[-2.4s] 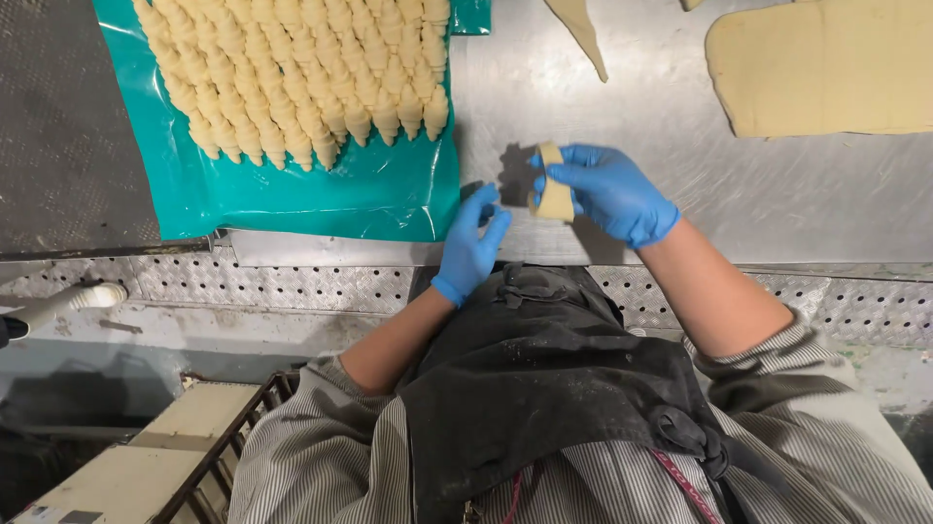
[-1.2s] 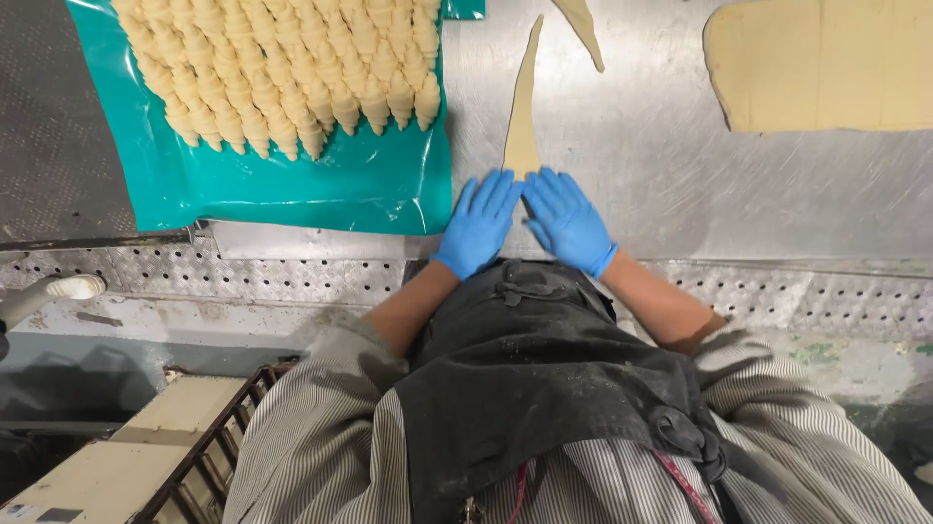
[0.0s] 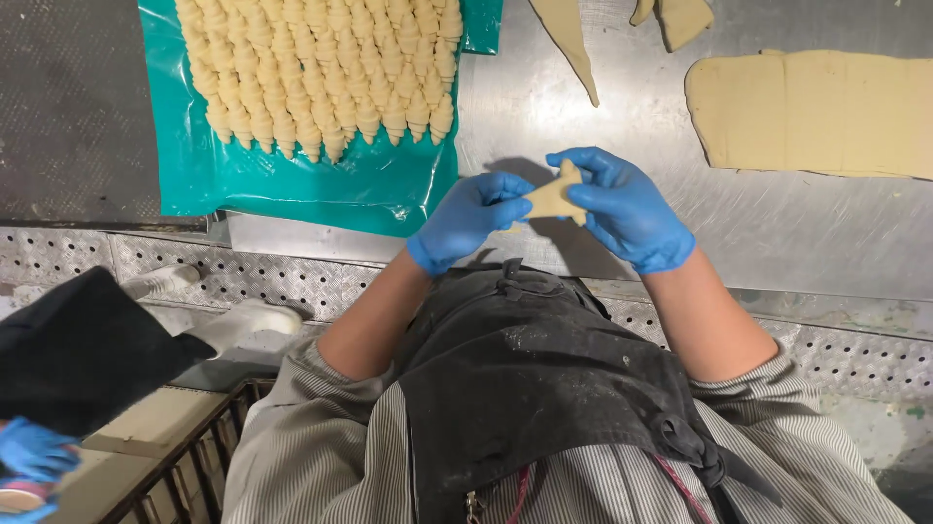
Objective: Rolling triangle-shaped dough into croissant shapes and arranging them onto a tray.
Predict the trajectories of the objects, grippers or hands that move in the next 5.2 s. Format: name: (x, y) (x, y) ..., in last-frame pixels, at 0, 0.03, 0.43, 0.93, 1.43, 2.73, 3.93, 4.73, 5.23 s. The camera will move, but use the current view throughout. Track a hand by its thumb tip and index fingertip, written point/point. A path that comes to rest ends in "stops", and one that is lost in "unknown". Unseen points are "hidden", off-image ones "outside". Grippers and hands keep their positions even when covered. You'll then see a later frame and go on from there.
dough triangle for croissant: (557, 196) (560, 199) (576, 227) (572, 235) (553, 237) (374, 162) hidden (339, 163) (339, 163)
dough triangle for croissant: (566, 32) (566, 32) (566, 32) (566, 32) (566, 32) (566, 32) outside (587, 366) (592, 240)
left hand: (527, 205)/(531, 198) (526, 208)/(529, 201) (528, 226)/(530, 213) (533, 231)/(531, 221) (512, 227)/(520, 217) (377, 143)/(348, 98) (406, 156)/(348, 124) (499, 106)/(524, 89) (529, 194)/(542, 174)
right hand: (576, 189)/(555, 163) (579, 193)/(560, 165) (581, 220)/(560, 189) (569, 234)/(547, 200) (566, 228)/(544, 195) (417, 167)/(421, 151) outside (554, 116)/(554, 94) (585, 132)/(551, 139)

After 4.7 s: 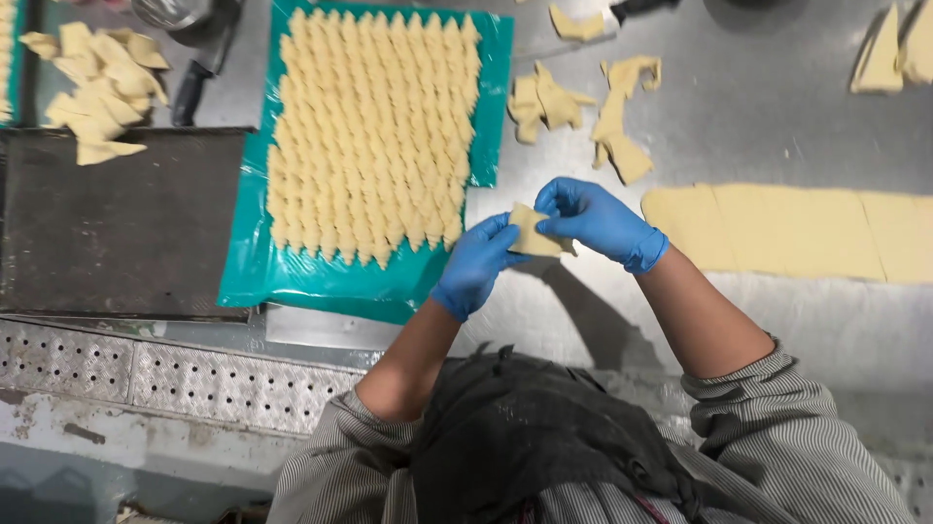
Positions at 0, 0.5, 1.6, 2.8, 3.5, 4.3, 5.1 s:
dough triangle for croissant: (535, 233) (554, 273) (551, 263) (556, 257) (567, 258) (590, 299) (623, 274)
left hand: (503, 223)/(520, 214) (529, 290)/(538, 277) (540, 330)/(547, 294) (525, 310)/(534, 278) (524, 281)/(519, 249) (524, 290)/(531, 288) (539, 282)/(548, 274)
right hand: (541, 225)/(539, 212) (567, 245)/(543, 251) (546, 243)/(552, 227) (536, 315)/(541, 279) (532, 309)/(530, 275) (572, 279)/(544, 263) (594, 281)/(567, 253)

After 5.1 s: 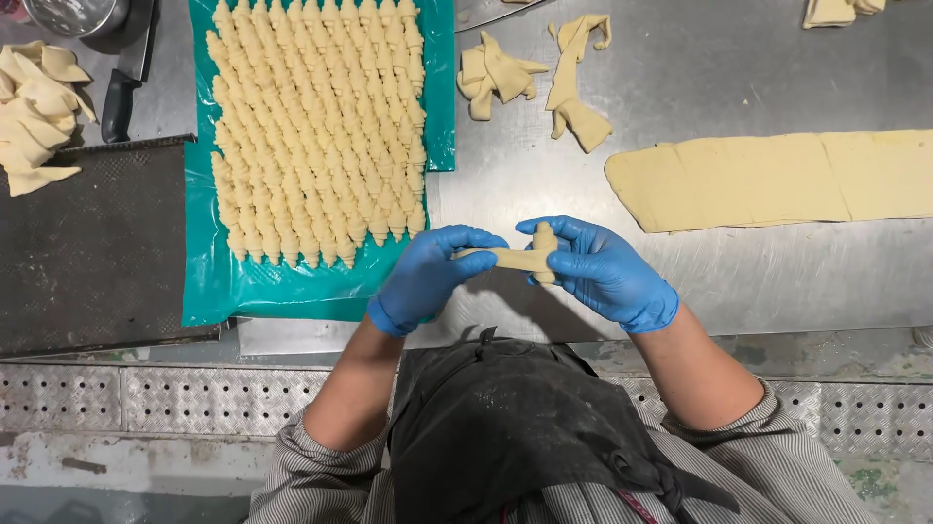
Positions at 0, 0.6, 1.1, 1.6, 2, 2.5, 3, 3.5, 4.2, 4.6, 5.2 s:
dough triangle for croissant: (535, 258) (392, 254) (269, 232) (291, 220) (291, 195) (367, 181) stops
dough triangle for croissant: (586, 125) (586, 125) (586, 125) (586, 125) (586, 125) (594, 134) (550, 168) (522, 189) (538, 227) (567, 212) (542, 232)
dough triangle for croissant: hidden hidden hidden hidden hidden (596, 140) (550, 178) (516, 200) (529, 237) (475, 162) (463, 159)
left hand: (494, 262)/(506, 252) (434, 262)/(441, 249) (386, 262)/(398, 255) (369, 256)/(357, 213) (384, 262)/(383, 227) (378, 266)/(347, 229) (510, 215)/(508, 185) (517, 221)/(522, 210) (510, 223)/(516, 231) (443, 146)/(458, 153) (531, 248)/(543, 241)
right hand: (550, 256)/(524, 228) (479, 255)/(462, 233) (418, 269)/(410, 251) (382, 258)/(393, 246) (381, 254)/(382, 241) (608, 150)/(616, 128) (554, 173)/(554, 163) (529, 226)/(528, 194) (552, 225)/(542, 216) (599, 233)/(592, 229) (568, 249)/(541, 252)

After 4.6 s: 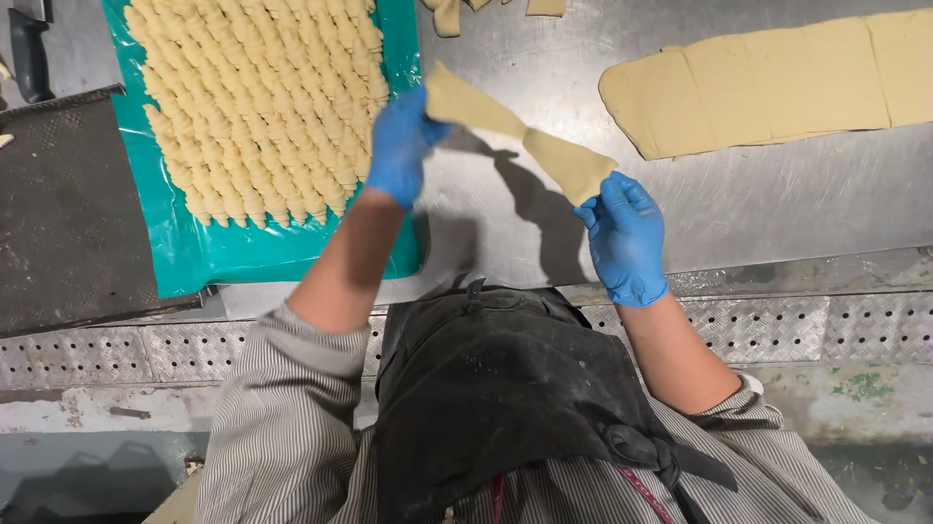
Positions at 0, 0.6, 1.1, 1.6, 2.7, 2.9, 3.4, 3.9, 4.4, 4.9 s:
dough triangle for croissant: (571, 166) (543, 188) (521, 230) (512, 184) (514, 175) (515, 172) (528, 163) (539, 189) (552, 244) (572, 268)
left hand: (423, 91)/(442, 96) (533, 208)/(546, 194) (480, 225)/(469, 211) (531, 292)/(540, 241) (504, 256)/(512, 219) (501, 253)/(508, 216) (490, 222)/(477, 185) (491, 204)/(479, 169) (500, 234)/(503, 229) (509, 248)/(511, 236)
right hand: (609, 183)/(601, 178) (574, 203)/(545, 206) (527, 203)/(512, 201) (513, 126)/(507, 131) (511, 260)/(521, 219) (512, 253)/(520, 212) (512, 238)/(510, 203) (513, 195)/(504, 184) (542, 237)/(520, 217) (552, 261)/(526, 231)

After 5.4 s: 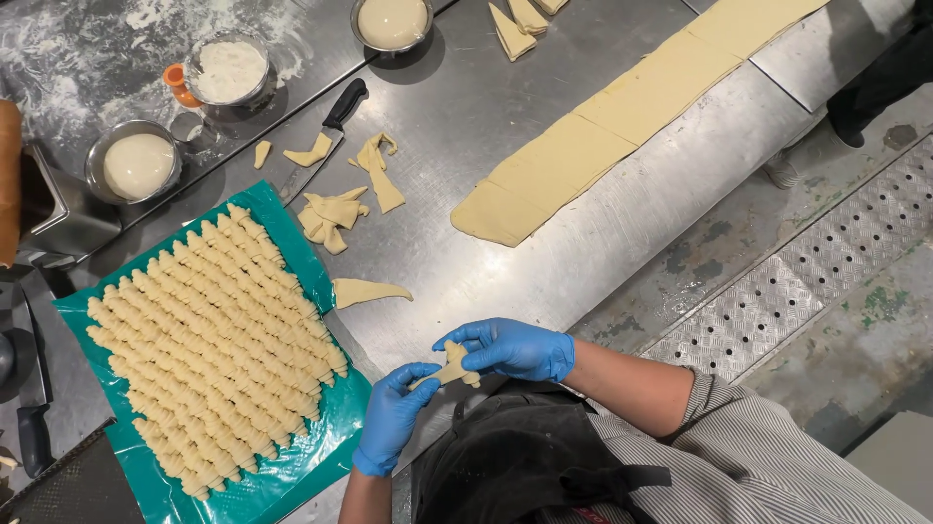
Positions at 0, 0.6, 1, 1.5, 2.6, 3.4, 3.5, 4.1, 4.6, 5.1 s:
dough triangle for croissant: (455, 367) (457, 380) (458, 376) (447, 374) (419, 383) (405, 378) (405, 375) (387, 387) (380, 387) (373, 357)
left hand: (437, 382)/(439, 371) (438, 385)/(441, 372) (434, 382)/(436, 370) (439, 379)/(443, 364) (403, 396)/(407, 382) (384, 400)/(391, 388) (384, 403)/(390, 390) (391, 385)/(391, 367) (396, 382)/(397, 369) (391, 423)/(385, 402)
right hand: (463, 362)/(440, 351) (463, 368)/(440, 359) (466, 362)/(445, 355) (462, 368)/(441, 357) (446, 349)/(429, 346) (431, 353)/(416, 347) (431, 352)/(417, 346) (411, 368)/(400, 359) (407, 379)/(398, 365) (435, 345)/(427, 334)

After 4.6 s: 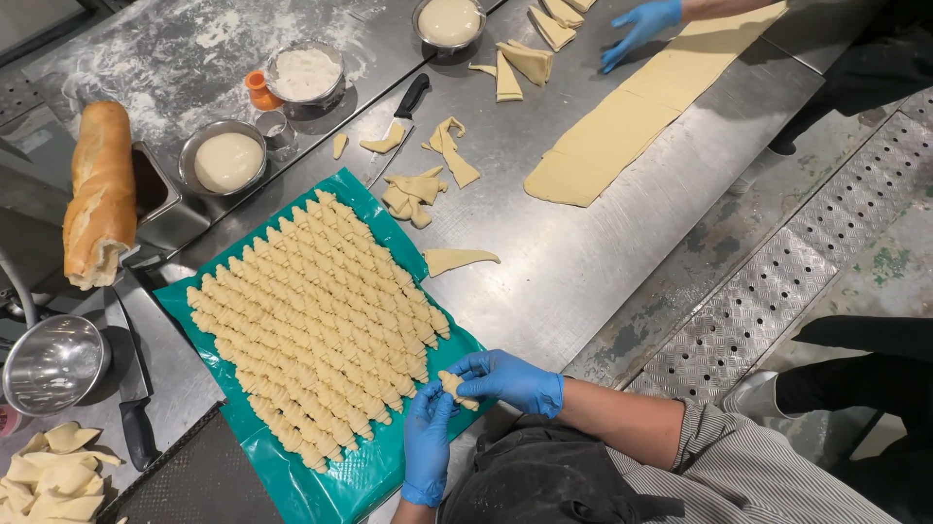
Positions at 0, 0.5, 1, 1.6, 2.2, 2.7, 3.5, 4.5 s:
dough triangle for croissant: (456, 389) (440, 362) (402, 379) (377, 394) stops
dough triangle for croissant: (453, 259) (453, 259) (453, 259) (450, 283) (463, 346) (525, 340) (507, 337) (501, 334)
left hand: (446, 395)/(445, 382) (441, 437)/(433, 417) (390, 421)/(333, 429) (378, 435)/(323, 448) (468, 353)/(440, 333) (538, 351)/(538, 345) (582, 402)/(553, 362) (543, 394)/(522, 364)
right hand: (460, 391)/(448, 378) (482, 359)/(473, 349) (460, 376)/(463, 358) (474, 300)/(470, 283) (478, 347)/(468, 341) (527, 320)/(532, 345) (494, 314)/(490, 322) (547, 392)/(529, 359)

